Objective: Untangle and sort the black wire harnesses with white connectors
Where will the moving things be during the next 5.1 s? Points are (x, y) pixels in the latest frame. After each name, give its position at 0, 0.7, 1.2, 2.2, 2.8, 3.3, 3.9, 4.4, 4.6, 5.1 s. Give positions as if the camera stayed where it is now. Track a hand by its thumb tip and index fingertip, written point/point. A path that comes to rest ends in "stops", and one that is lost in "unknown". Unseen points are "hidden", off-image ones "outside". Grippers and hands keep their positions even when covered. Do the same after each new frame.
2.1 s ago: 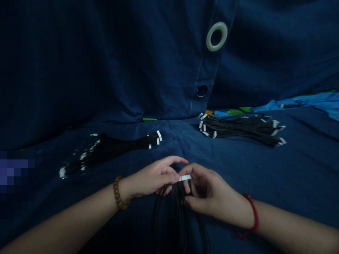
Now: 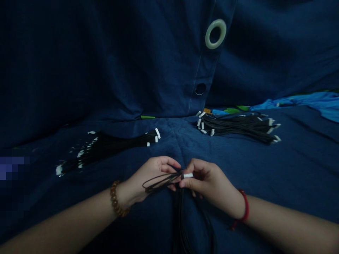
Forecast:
bunch of black wire harnesses with white connectors: (180, 188) (175, 179) (175, 178) (175, 182) (173, 192) (172, 189) (175, 185) (173, 182) (175, 181) (178, 182)
left hand: (185, 178)/(182, 168) (174, 169)/(181, 157) (178, 168)/(183, 157) (178, 168)/(184, 161) (178, 173)/(182, 161) (174, 170)/(180, 159) (182, 171)/(186, 162) (178, 172)/(186, 160) (178, 174)/(186, 162) (180, 175)/(188, 164)
right hand: (180, 183)/(186, 180) (196, 186)/(188, 161) (209, 196)/(191, 199) (184, 194)/(184, 199) (165, 218)/(164, 221) outside (182, 191)/(184, 198) (269, 108)/(251, 112) (304, 106)/(278, 90) (195, 181)/(200, 187)

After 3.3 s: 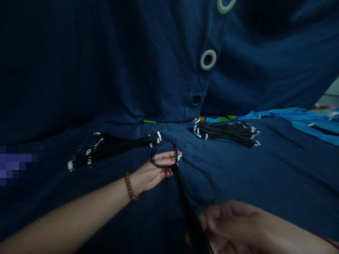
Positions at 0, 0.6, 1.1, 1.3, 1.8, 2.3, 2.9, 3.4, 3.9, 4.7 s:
left hand: (178, 162)/(182, 154) (183, 163)/(186, 157) (181, 164)/(186, 155) (180, 165)/(186, 157) (182, 166)/(187, 158) (183, 167)/(187, 158) (184, 165)/(190, 160) (183, 165)/(187, 159) stops
right hand: (201, 219)/(200, 233) (184, 179)/(185, 184) (242, 116)/(231, 118) (263, 116)/(248, 106) (194, 170)/(197, 175) (193, 169)/(196, 176) (194, 169)/(194, 170) (187, 187)/(187, 196) (185, 180)/(185, 191) (200, 190)/(189, 182)

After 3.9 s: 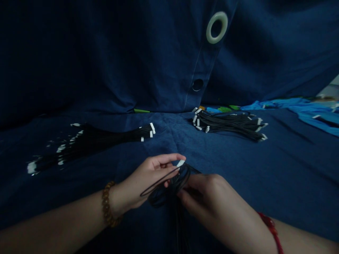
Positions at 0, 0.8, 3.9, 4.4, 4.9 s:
bunch of black wire harnesses with white connectors: (175, 185) (176, 182) (177, 181) (176, 181) (176, 178)
right hand: (183, 191)/(183, 206) (204, 206)/(189, 195) (219, 188)/(224, 193) (203, 204)/(203, 220) (229, 172)/(226, 182)

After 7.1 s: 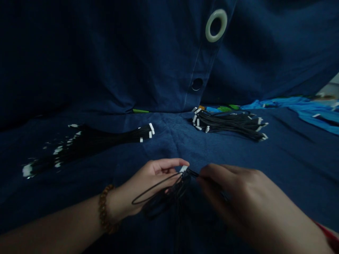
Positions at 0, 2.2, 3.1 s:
left hand: (185, 176)/(189, 165) (179, 172)/(182, 158) (177, 173)/(182, 158)
right hand: (204, 186)/(206, 194) (240, 142)/(230, 151) (211, 189)/(218, 201)

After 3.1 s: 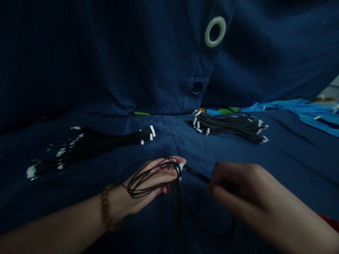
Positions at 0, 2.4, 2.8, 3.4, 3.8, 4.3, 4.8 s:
right hand: (211, 191)/(217, 204) (237, 160)/(230, 168) (236, 159)/(230, 167) (215, 207)/(221, 223) (214, 205)/(220, 219) (210, 202)/(215, 209) (215, 207)/(220, 220)

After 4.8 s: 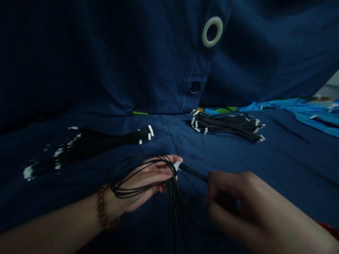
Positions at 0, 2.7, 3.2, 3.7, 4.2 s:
left hand: (175, 174)/(180, 159) (181, 175)/(185, 164) (174, 168)/(179, 159) unknown
right hand: (211, 205)/(215, 217) (181, 248)/(173, 245) unknown

